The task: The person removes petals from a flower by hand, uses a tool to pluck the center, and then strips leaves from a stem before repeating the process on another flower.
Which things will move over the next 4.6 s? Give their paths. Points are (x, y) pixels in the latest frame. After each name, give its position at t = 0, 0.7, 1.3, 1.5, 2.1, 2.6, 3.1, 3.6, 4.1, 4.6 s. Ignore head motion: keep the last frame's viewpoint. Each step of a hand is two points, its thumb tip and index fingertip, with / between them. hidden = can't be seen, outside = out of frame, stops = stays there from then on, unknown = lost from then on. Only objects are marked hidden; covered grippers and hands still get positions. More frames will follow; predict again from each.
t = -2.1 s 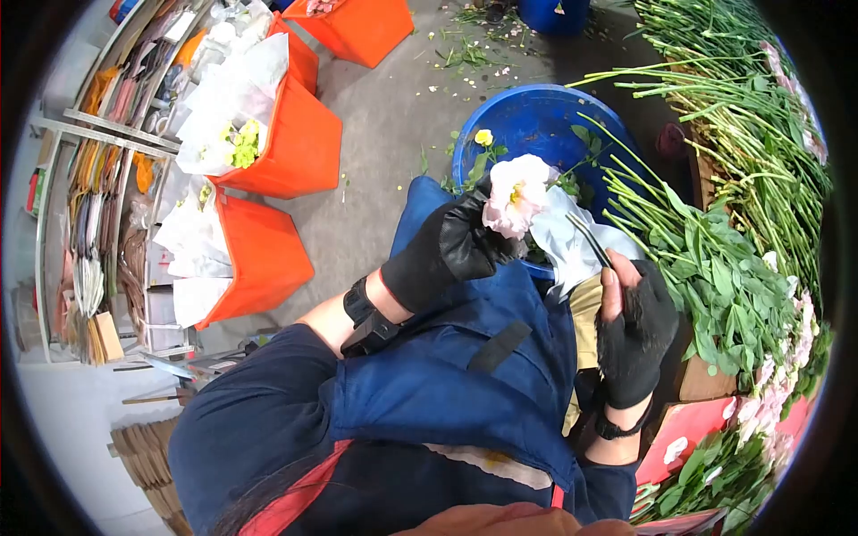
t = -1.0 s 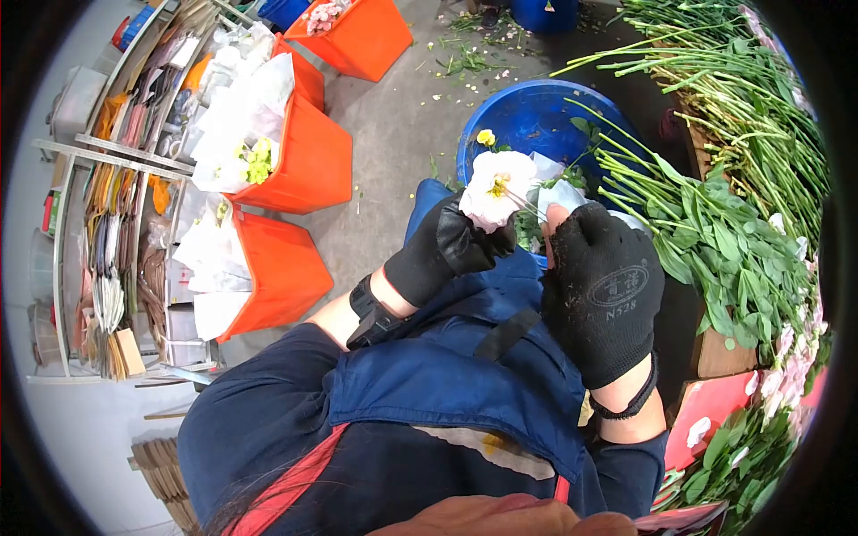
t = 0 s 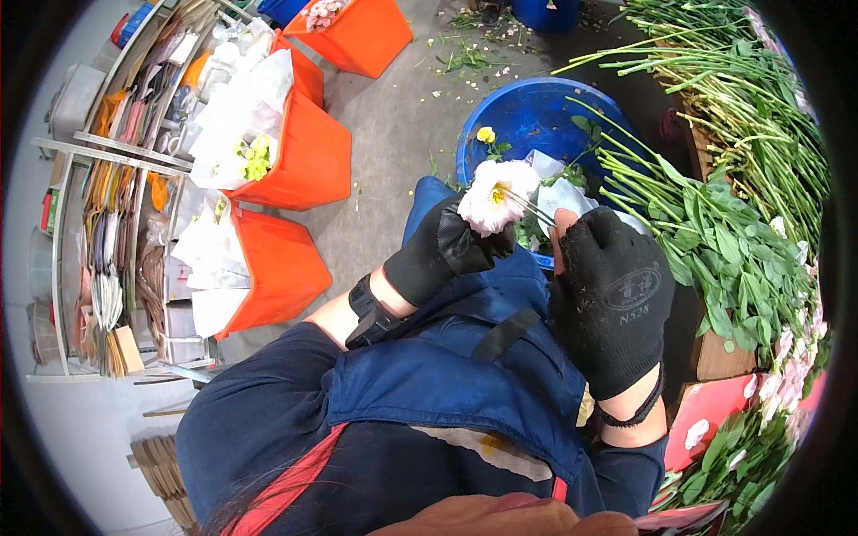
metal tweezers: (534, 210) (525, 217) (548, 206) (631, 233) (681, 152) hidden hidden hidden hidden hidden
pale pink flower stem with open bloom: (496, 197) (494, 199) (497, 194) (519, 183) (572, 164) (687, 77) hidden (712, 49) (728, 51) (749, 53)
left hand: (487, 187)/(507, 192) (495, 189)/(504, 180) (471, 172)/(503, 175) (471, 156)/(502, 150) (507, 201)/(504, 141) (630, 113)/(592, 116) unknown
right hand: (566, 246)/(566, 234) (559, 263)/(557, 233) (578, 244)/(579, 224) (583, 234)/(602, 208) (602, 168)/(612, 142) (812, 292)/(817, 259) (745, 444)/(746, 419) unknown

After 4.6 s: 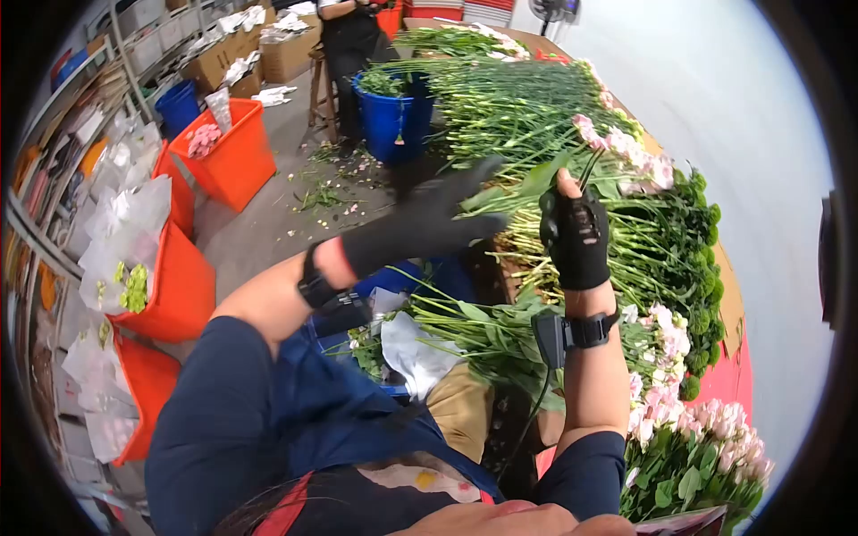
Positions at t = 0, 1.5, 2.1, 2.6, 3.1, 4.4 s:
metal tweezers: (589, 172) hidden (638, 312) (600, 413) hidden (685, 429)
pale pink flower stem with open bloom: (550, 188) (542, 251) (571, 194) hidden hidden hidden
pale pink flower stem with bud: hidden hidden hidden hidden (546, 363) (544, 382)
left hand: (493, 227)/(489, 171) (430, 299)/(430, 305) (527, 202)/(533, 171) (519, 317)/(521, 296) (523, 345)/(520, 330) (480, 367)/(478, 358)
right hand: (567, 174)/(560, 194) (642, 209)/(629, 214) (621, 310)/(614, 293) (581, 413)/(576, 407) (579, 405)/(573, 399) (669, 413)/(655, 417)

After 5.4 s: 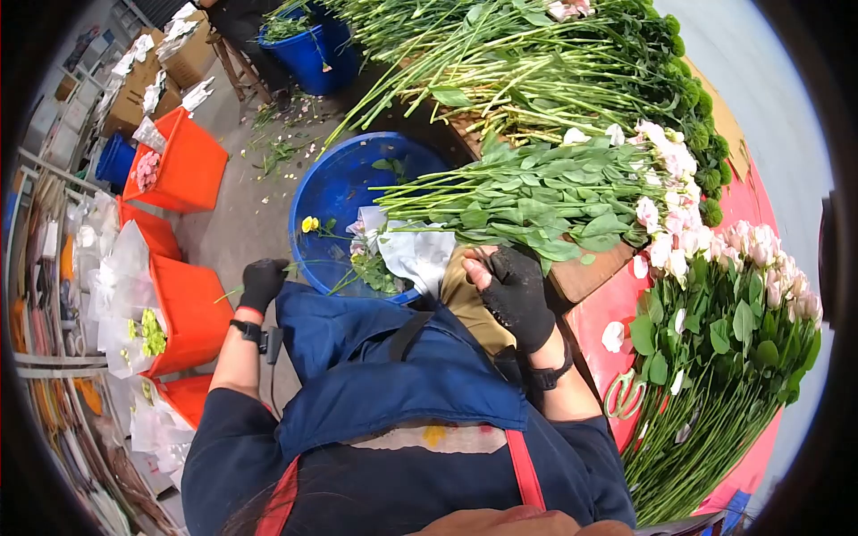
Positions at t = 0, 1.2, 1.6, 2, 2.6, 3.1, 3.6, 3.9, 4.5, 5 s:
metal tweezers: hidden hidden (559, 208) hidden hidden hidden hidden hidden (374, 284) (350, 274)
pale pink flower stem with bud: (375, 272) (492, 217) (494, 216) (498, 220) (486, 179) (301, 234) (246, 269) (254, 280) (222, 286) (321, 288)
left hand: (285, 272)/(287, 261) (401, 262)/(406, 235) (417, 270)/(426, 264) (446, 264)/(455, 273) (410, 233)/(404, 200) (309, 264)/(313, 247) (251, 269)/(245, 266) (234, 265)/(242, 261) (188, 276)/(192, 266) (333, 300)/(322, 290)
right hand: (468, 268)/(469, 257) (554, 207)/(541, 222) (536, 208)/(539, 216) (513, 236)/(511, 245) (468, 267)/(469, 260) (361, 294)/(359, 271) (364, 294)/(363, 265) (374, 278)/(371, 271) (369, 288)/(370, 278) (321, 290)/(324, 268)

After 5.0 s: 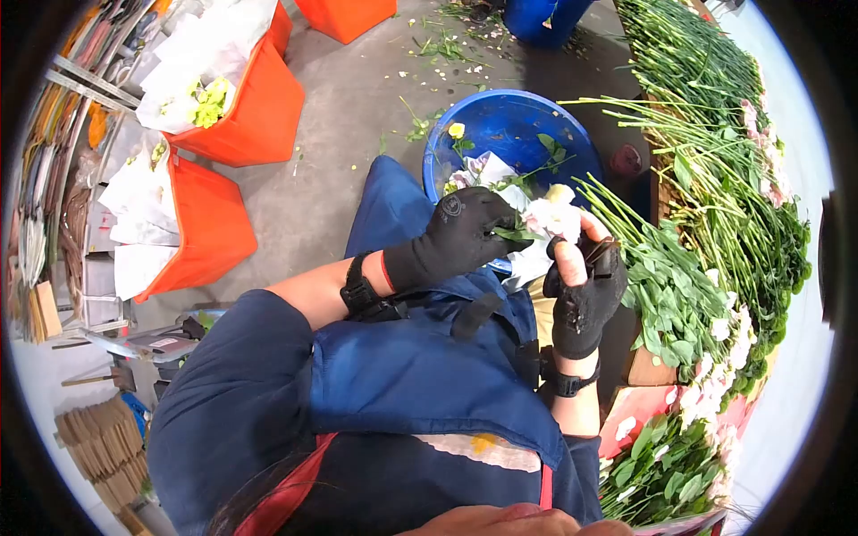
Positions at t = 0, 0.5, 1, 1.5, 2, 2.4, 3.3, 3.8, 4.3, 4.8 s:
metal tweezers: (598, 251) (582, 263) (636, 271) (606, 264) (586, 273) (587, 286) (572, 294) (565, 296) (571, 289) (573, 296)
pale pink flower stem with bud: (534, 225) (540, 235) (561, 228) (560, 248) (538, 250) (545, 250) (549, 282) (548, 274) (552, 276) (553, 283)
left hand: (520, 241)/(515, 221) (531, 264)/(541, 225) (542, 243)/(551, 214) (539, 271)/(558, 227) (535, 247)/(552, 217) (541, 250)/(554, 214) (540, 285)/(563, 237) (540, 296)/(567, 231) (543, 289)/(566, 241) (544, 296)/(577, 249)
right hand: (557, 236)/(567, 217) (534, 250)/(550, 235) (596, 257)/(592, 251) (572, 256)/(568, 258) (552, 269)/(550, 272) (556, 285)/(560, 278) (595, 330)/(593, 294) (597, 333)/(587, 298) (593, 330)/(588, 291) (596, 329)/(590, 299)

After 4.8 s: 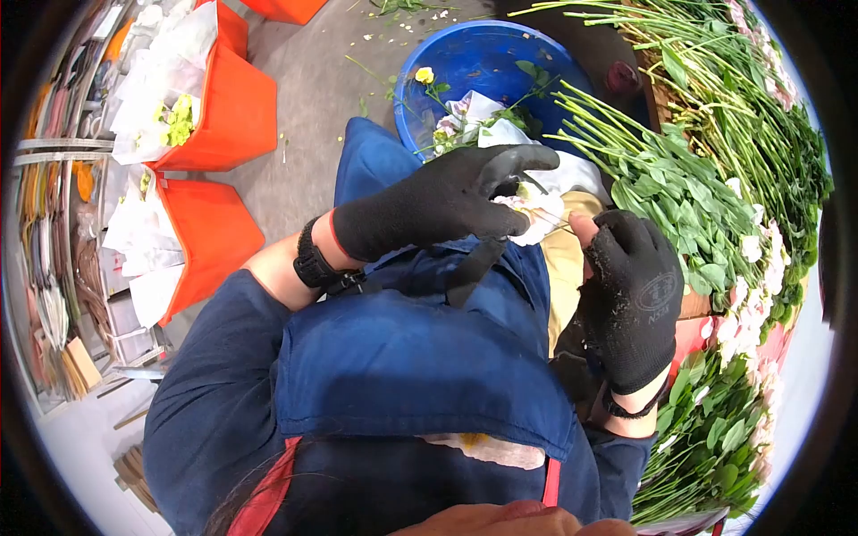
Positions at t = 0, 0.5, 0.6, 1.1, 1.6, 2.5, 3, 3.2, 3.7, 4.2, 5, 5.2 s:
metal tweezers: (556, 222) (554, 222) (555, 219) (555, 221) (596, 209) (552, 194) (553, 193) (552, 194) (558, 193) (560, 191) (555, 193) (552, 192)
pale pink flower stem with bud: (531, 210) (537, 208) (538, 206) (530, 204) (527, 189) (528, 177) (537, 179) (537, 180) (538, 179) (537, 178) (532, 180) (529, 181)
left hand: (521, 228)/(555, 164) (532, 205)/(551, 168) (532, 209)/(551, 166) (516, 221)/(547, 170) (513, 207)/(540, 155) (514, 203)/(531, 145) (521, 206)/(538, 149) stops
right hand: (596, 260)/(579, 223) (590, 268)/(577, 228) (594, 271)/(579, 226) (589, 256)/(574, 219) (613, 236)/(611, 212) (584, 240)/(571, 196) (586, 231)/(571, 188) (584, 234)/(569, 191) (582, 231)/(571, 199) (588, 240)/(574, 187) (582, 248)/(571, 192) (578, 243)/(566, 194)

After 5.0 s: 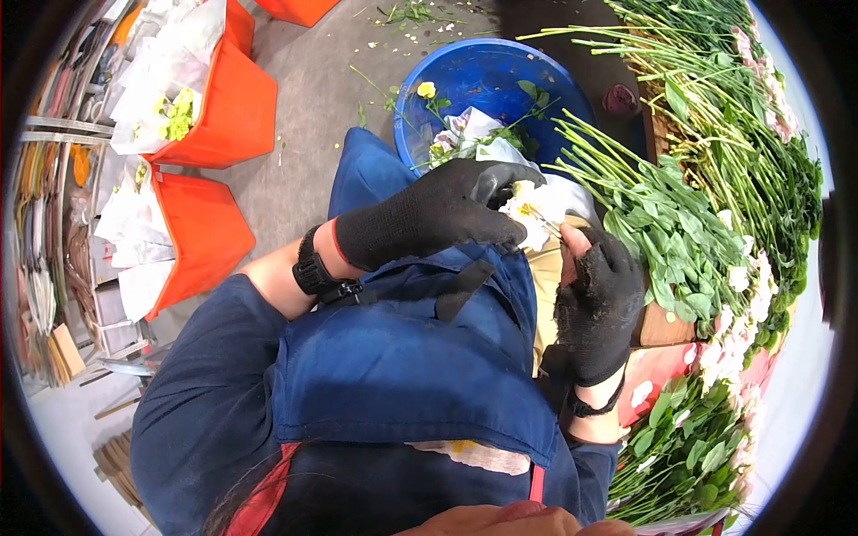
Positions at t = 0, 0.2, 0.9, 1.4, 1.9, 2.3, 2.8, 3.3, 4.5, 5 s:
metal tweezers: (550, 225) (547, 224) hidden hidden (531, 202) (523, 194) (522, 191) (517, 189) (521, 186) (516, 192)
pale pink flower stem with bud: (528, 212) (525, 212) (479, 154) (476, 133) (488, 154) (495, 163) stops
left hand: (516, 236)/(537, 185) (516, 235)/(536, 184) (482, 174)/(485, 133) (476, 153)/(482, 116) (482, 173)/(495, 129) (491, 186)/(499, 135) (489, 190)/(496, 137) (487, 188)/(495, 137) (479, 177)/(492, 137) (483, 176)/(499, 141)
right hand: (572, 279)/(565, 227) (568, 274)/(560, 228) (537, 218)/(539, 214) (547, 227)/(548, 218) (558, 231)/(549, 197) (546, 222)/(534, 183) (543, 217)/(531, 187) (542, 225)/(536, 192) (558, 223)/(542, 189) (550, 245)/(534, 193)

